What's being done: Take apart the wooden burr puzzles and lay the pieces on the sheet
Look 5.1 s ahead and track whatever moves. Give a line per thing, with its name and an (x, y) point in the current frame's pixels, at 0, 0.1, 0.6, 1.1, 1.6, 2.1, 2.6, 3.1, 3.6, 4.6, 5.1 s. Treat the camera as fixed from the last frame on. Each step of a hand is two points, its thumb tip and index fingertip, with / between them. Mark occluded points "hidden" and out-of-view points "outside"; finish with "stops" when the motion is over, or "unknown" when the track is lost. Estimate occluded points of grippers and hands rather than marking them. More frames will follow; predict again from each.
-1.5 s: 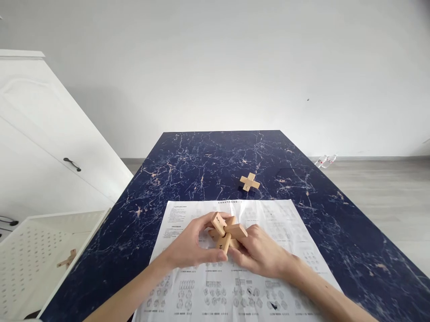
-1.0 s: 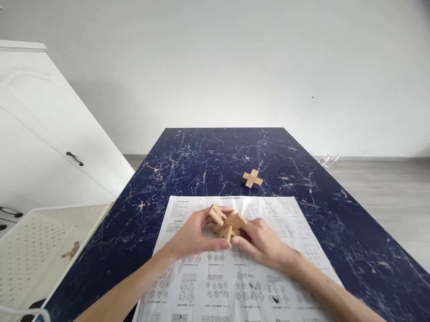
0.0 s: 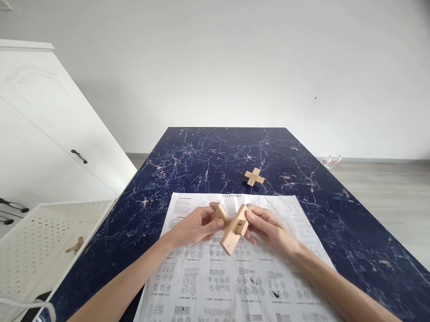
flat wooden piece with C-shaped slot: (234, 230) (246, 236) (224, 238) (224, 238) (224, 238) (224, 238) (224, 238) (224, 238) (223, 244) hidden hidden
flat wooden piece with oval slot: (230, 224) (230, 227) (214, 191) (223, 202) (220, 202) (204, 192) (208, 224) (203, 240) hidden hidden (166, 215)
flat wooden piece with notched slot: (220, 212) (219, 216) (206, 188) (227, 209) (224, 208) (221, 211) (241, 228) (237, 236) (235, 235) (188, 204) (187, 205)
left hand: (226, 225)/(225, 230) (224, 227)/(222, 229) (211, 195)/(215, 199) (222, 209)/(223, 192) (219, 204)/(218, 191) (206, 192)/(209, 192) (215, 201)/(198, 218) (221, 212)/(217, 213) (244, 273)/(251, 227) (202, 203)/(192, 197) (208, 208)/(204, 206)
right hand: (245, 213)/(243, 230) (250, 213)/(249, 233) (233, 217)/(236, 216) (230, 233)/(222, 217) (234, 227)/(225, 219) (235, 229)/(233, 231) (245, 214)/(262, 220) (238, 217)/(239, 213) (244, 204)/(243, 210) (258, 194)/(256, 189) (256, 193)/(247, 182)

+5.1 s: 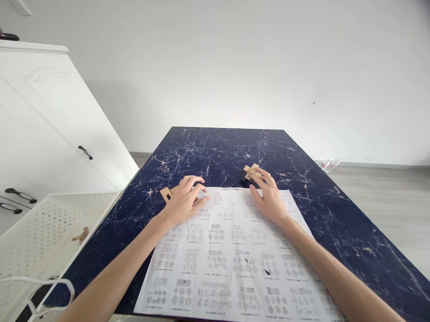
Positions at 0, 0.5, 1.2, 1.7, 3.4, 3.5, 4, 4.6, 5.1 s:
pale notched wooden bar: (251, 172) (218, 194) (226, 202) (227, 206) (217, 208) (217, 213) (221, 207) (220, 213) (219, 216)
pale notched wooden bar: (251, 172) (217, 195) (225, 198) (225, 203) (217, 207) (218, 209) (219, 206) (218, 211) (218, 215)
pale notched wooden bar with numbered end: hidden (217, 200) (224, 209) (224, 212) (216, 211) (216, 215) (219, 213) (215, 216) (215, 218)
left hand: (208, 197)/(205, 196) (225, 211)/(218, 181) (228, 219)/(230, 194) (223, 200)/(233, 198) (231, 224)/(229, 211) (227, 229)/(229, 205) (235, 227)/(227, 206) (230, 233)/(220, 226) (230, 232)/(225, 221)
right hand: (252, 186)/(245, 176) (233, 213)/(222, 201) (234, 208)/(234, 206) (233, 211)/(231, 206) (231, 213)/(228, 209) (230, 210)/(228, 204) (231, 209)/(232, 208) (230, 217)/(225, 214) (227, 219)/(222, 213)

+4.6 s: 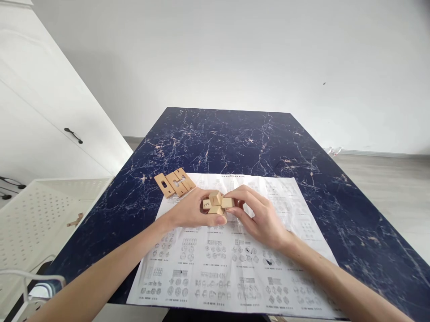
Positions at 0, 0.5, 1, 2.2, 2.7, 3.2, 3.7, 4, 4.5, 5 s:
pale notched wooden bar: (218, 203) (217, 207) (215, 197) (220, 186) (222, 187) (222, 189) (221, 200) (218, 210) (221, 193) (198, 209)
pale notched wooden bar: (216, 201) (216, 205) (216, 196) (224, 189) (224, 189) (226, 190) (224, 199) (221, 206) (230, 195) hidden
pale notched wooden bar with numbered end: (212, 206) (213, 208) (209, 204) (218, 183) (218, 186) (220, 187) (214, 201) (212, 211) (219, 216) (156, 200)
left hand: (229, 224)/(217, 215) (229, 224)/(224, 211) (215, 175)/(224, 189) (223, 188)/(226, 176) (224, 192)/(232, 181) (224, 194)/(233, 181) (216, 210)/(238, 180) (212, 226)/(237, 183) (225, 234)/(214, 180) (156, 208)/(151, 211)
right hand: (229, 207)/(224, 204) (226, 210)/(221, 203) (225, 207)/(225, 205) (229, 197)/(230, 203) (230, 196)/(229, 202) (231, 198)/(229, 200) (228, 203)/(224, 204) (225, 212)/(222, 213) (230, 201)/(235, 206) (206, 214)/(211, 216)

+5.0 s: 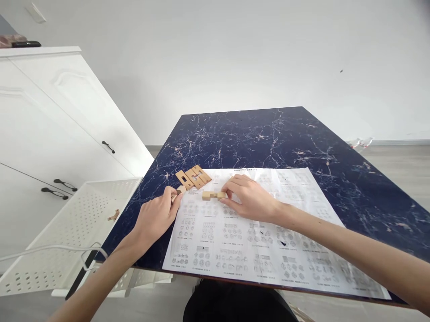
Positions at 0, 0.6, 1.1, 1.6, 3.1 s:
pale notched wooden bar: (214, 195) (202, 202) stops
pale notched wooden bar: hidden hidden (241, 181) (238, 182) (204, 190)
left hand: (179, 196)/(175, 199) (184, 200)/(174, 194) (187, 196)/(178, 191) (186, 187)/(183, 179) (174, 152)/(170, 147)
right hand: (222, 199)/(226, 201) (217, 201)/(217, 195) (248, 187)/(248, 181) (243, 186)/(244, 187) (257, 168)/(250, 169)

